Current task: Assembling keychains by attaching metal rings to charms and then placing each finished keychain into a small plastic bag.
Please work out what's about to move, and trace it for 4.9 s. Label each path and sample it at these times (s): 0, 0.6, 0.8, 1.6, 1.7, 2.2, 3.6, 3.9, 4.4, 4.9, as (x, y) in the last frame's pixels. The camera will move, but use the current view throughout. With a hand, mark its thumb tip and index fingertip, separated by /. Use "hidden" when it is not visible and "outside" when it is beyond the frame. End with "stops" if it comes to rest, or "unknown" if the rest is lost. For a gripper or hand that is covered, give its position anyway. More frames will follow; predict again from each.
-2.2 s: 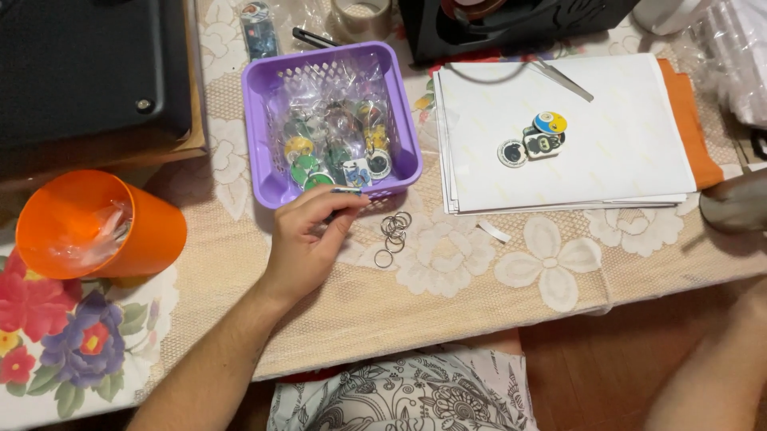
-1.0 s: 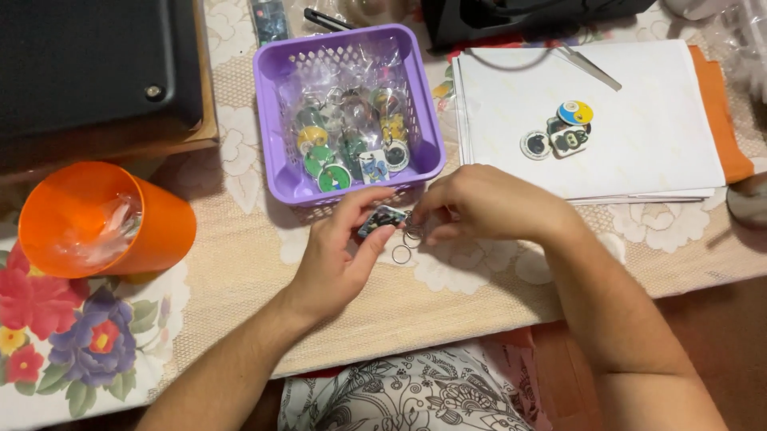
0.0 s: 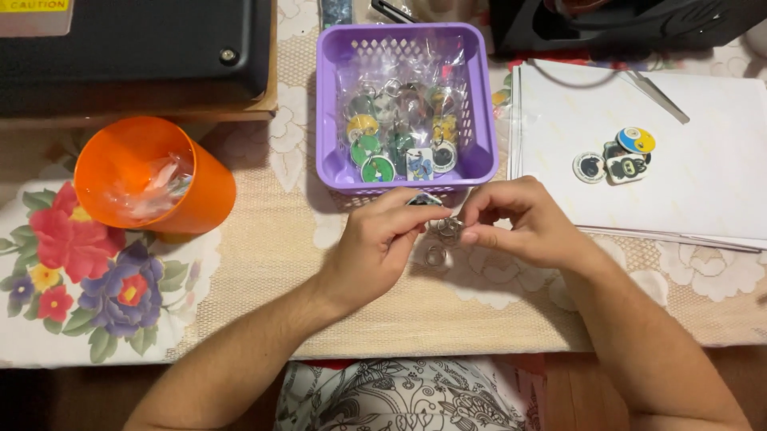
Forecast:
rectangular Pokemon charm: (423, 201) (420, 203) (423, 206) (420, 212) (419, 213) (424, 220) (422, 252) (419, 219) (420, 219) (446, 257)
metal split key ring: (451, 226) (441, 215) (442, 218) (445, 213) (444, 213) (446, 214) (438, 244) (441, 220) (444, 228) (470, 247)
left hand: (417, 218)/(443, 213) (438, 222)/(437, 219) (440, 228)/(438, 227) (431, 219)/(437, 195) (433, 219)/(437, 195) (431, 221)/(439, 212) (442, 258)/(428, 253) (437, 227)/(431, 219) (441, 232)/(428, 218) (430, 264)/(434, 262)
right hand: (454, 237)/(457, 229) (443, 217)/(442, 202) (443, 220)/(446, 209) (447, 213)/(447, 205) (445, 215)/(445, 206) (447, 219)/(445, 213) (445, 236)/(441, 237) (444, 219)/(442, 219) (446, 222)/(445, 217) (481, 264)/(477, 257)

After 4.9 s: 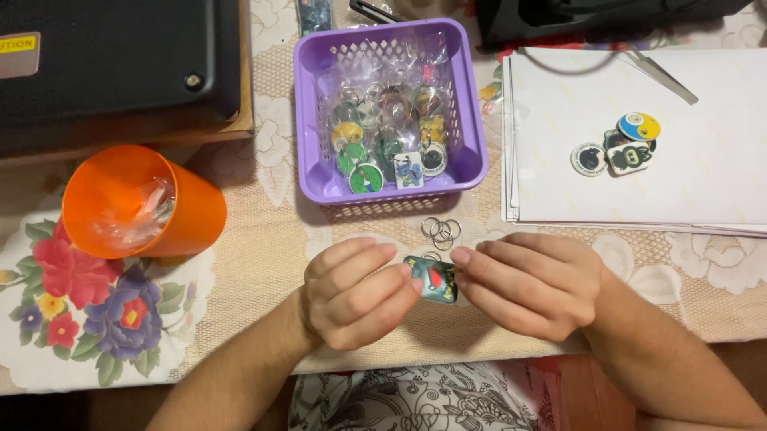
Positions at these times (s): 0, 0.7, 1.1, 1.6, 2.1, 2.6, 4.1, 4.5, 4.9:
rectangular Pokemon charm: (431, 279) (437, 249) (416, 235) (434, 251) (426, 250) (426, 239) (584, 127) (494, 252) (477, 206)
metal split key ring: (457, 268) (434, 227) (439, 237) (442, 241) (443, 244) (449, 228) (559, 108) (465, 239) (474, 183)
small clear plastic bag: (499, 117) (499, 117) (499, 117) (499, 117) (499, 117) (499, 117) (518, 109) (421, 265) (415, 241)
left hand: (415, 288)/(420, 285) (437, 268)/(441, 273) (419, 234)/(415, 202) (431, 250)/(438, 246) (431, 252)/(435, 242) (429, 245)/(430, 236) (431, 262)/(432, 247) (433, 260)/(435, 240) (415, 229)/(422, 221)
right hand: (469, 285)/(465, 278) (447, 228)/(440, 221) (437, 230)/(421, 224) (440, 242)/(431, 250) (440, 242)/(443, 255) (457, 225)/(452, 238) (543, 108)/(545, 122) (447, 245)/(451, 244) (470, 197)/(462, 177)

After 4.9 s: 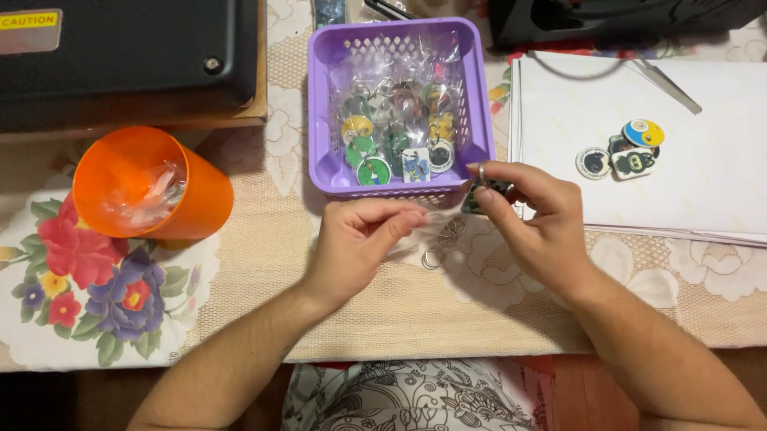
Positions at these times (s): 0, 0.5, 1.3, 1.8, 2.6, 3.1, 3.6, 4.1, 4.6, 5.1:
rectangular Pokemon charm: (483, 199) (472, 249) (458, 237) (457, 235) (450, 228) (450, 227) (448, 230) (445, 226) (444, 228) (463, 261)
metal split key ring: (482, 176) (506, 255) (490, 239) (484, 236) (479, 227) (482, 223) (485, 224) (481, 227) (481, 226) (507, 272)
small clear plastic bag: (422, 230) (431, 226) (425, 242) (428, 244) (425, 245) (427, 243) (423, 250) (420, 246) (418, 247) (434, 230)
left hand: (422, 217)/(430, 210) (426, 234)/(427, 223) (430, 240)/(439, 230) (435, 245)/(441, 236) (436, 241)/(446, 226) (433, 231)/(444, 221) (433, 231)/(451, 225) (437, 237)/(447, 221) (439, 247)/(446, 234) (434, 255)/(443, 246)
right hand: (477, 189)/(470, 169) (487, 257)/(508, 249) (469, 245)/(492, 221) (463, 241)/(469, 216) (455, 227)/(466, 220) (455, 224)/(469, 216) (458, 224)/(476, 218) (456, 226)/(472, 221) (455, 225)/(471, 217) (484, 264)/(490, 282)

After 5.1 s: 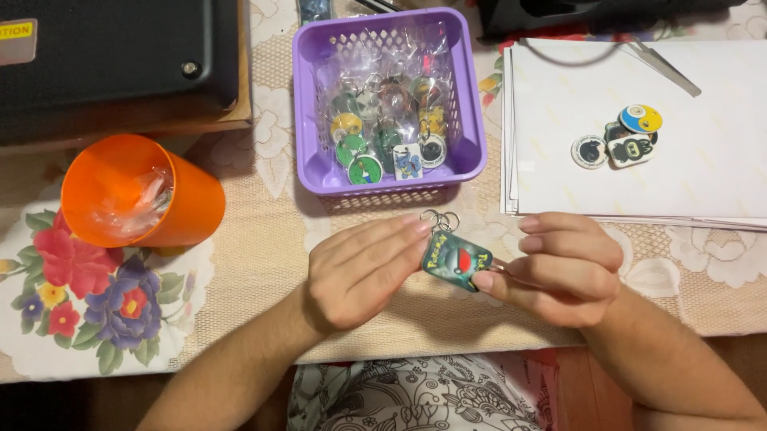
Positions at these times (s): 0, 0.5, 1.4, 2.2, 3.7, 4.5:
rectangular Pokemon charm: (457, 260) (458, 272) (462, 263) (431, 233) (415, 230) (420, 241)
metal split key ring: (501, 269) (498, 290) hidden hidden (439, 233) (442, 226)
small clear plastic bag: (422, 231) (419, 229) (420, 228) (411, 258) (416, 243) (431, 234)
left hand: (425, 255)/(434, 246) (413, 239)/(422, 231) (415, 236)/(415, 226) (426, 239)/(431, 226) (434, 246)/(433, 211) (425, 244)/(419, 194)
right hand: (478, 262)/(484, 281) (486, 267)/(498, 290) (472, 271)/(478, 265) (443, 227)/(426, 220) (431, 236)/(427, 225) (449, 217)/(442, 194)

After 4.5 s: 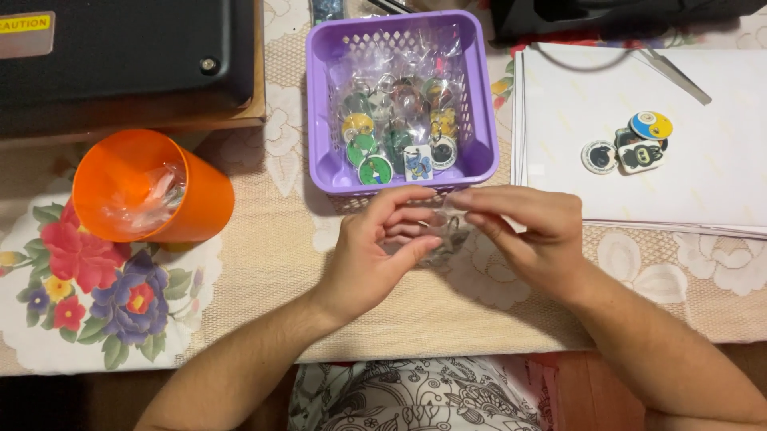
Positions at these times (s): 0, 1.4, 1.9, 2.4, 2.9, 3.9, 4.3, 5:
rectangular Pokemon charm: (429, 239) (390, 166) stops
small clear plastic bag: (440, 232) (392, 150) stops
round black and white charm: (599, 157) (599, 157) (577, 163) (412, 216) (419, 215) (422, 211) (419, 217) (424, 226)
metal split key ring: hidden hidden hidden hidden (435, 256) (456, 208) (448, 210) (446, 218)
left hand: (435, 242)/(431, 192) (439, 249)/(440, 239) (435, 234)/(435, 217) (420, 215)/(423, 189) (427, 228)/(411, 198) (410, 203)/(435, 189) (428, 216)/(440, 203) (441, 227)/(448, 216)
right hand: (461, 215)/(455, 193) (609, 173)/(619, 143) (581, 175)/(591, 153) (466, 257)/(458, 237) (436, 257)/(443, 243) (461, 206)/(461, 189) (453, 209)/(449, 196) (447, 221)/(444, 210)

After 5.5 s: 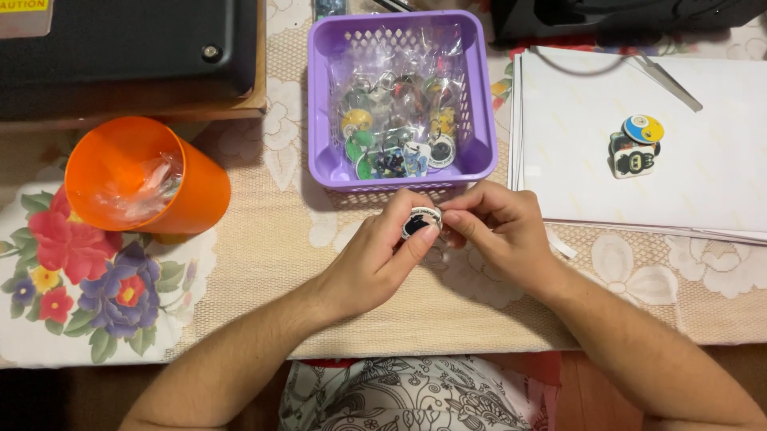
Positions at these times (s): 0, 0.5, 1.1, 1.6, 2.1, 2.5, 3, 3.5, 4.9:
round black and white charm: (422, 223) (413, 233) (414, 224) (428, 249) (416, 225) (424, 236) (416, 219) (421, 228) (337, 178)
metal split key ring: (441, 215) (432, 227) (435, 225) (438, 234) (436, 230) (441, 227) (440, 224) (449, 223) hidden
left hand: (435, 221)/(441, 215) (427, 241)/(424, 235) (430, 225)/(425, 224) (434, 243)/(442, 241) (440, 237)/(433, 222) (446, 249)/(442, 240) (431, 225)/(427, 206) (439, 237)/(434, 226) (309, 138)/(306, 120)
right hand: (446, 214)/(442, 207) (442, 224)/(437, 220) (431, 224)/(435, 214) (431, 231)/(437, 247) (439, 224)/(439, 227) (440, 222)/(448, 239) (444, 220)/(441, 222) (450, 212)/(450, 228) (343, 149)/(351, 142)

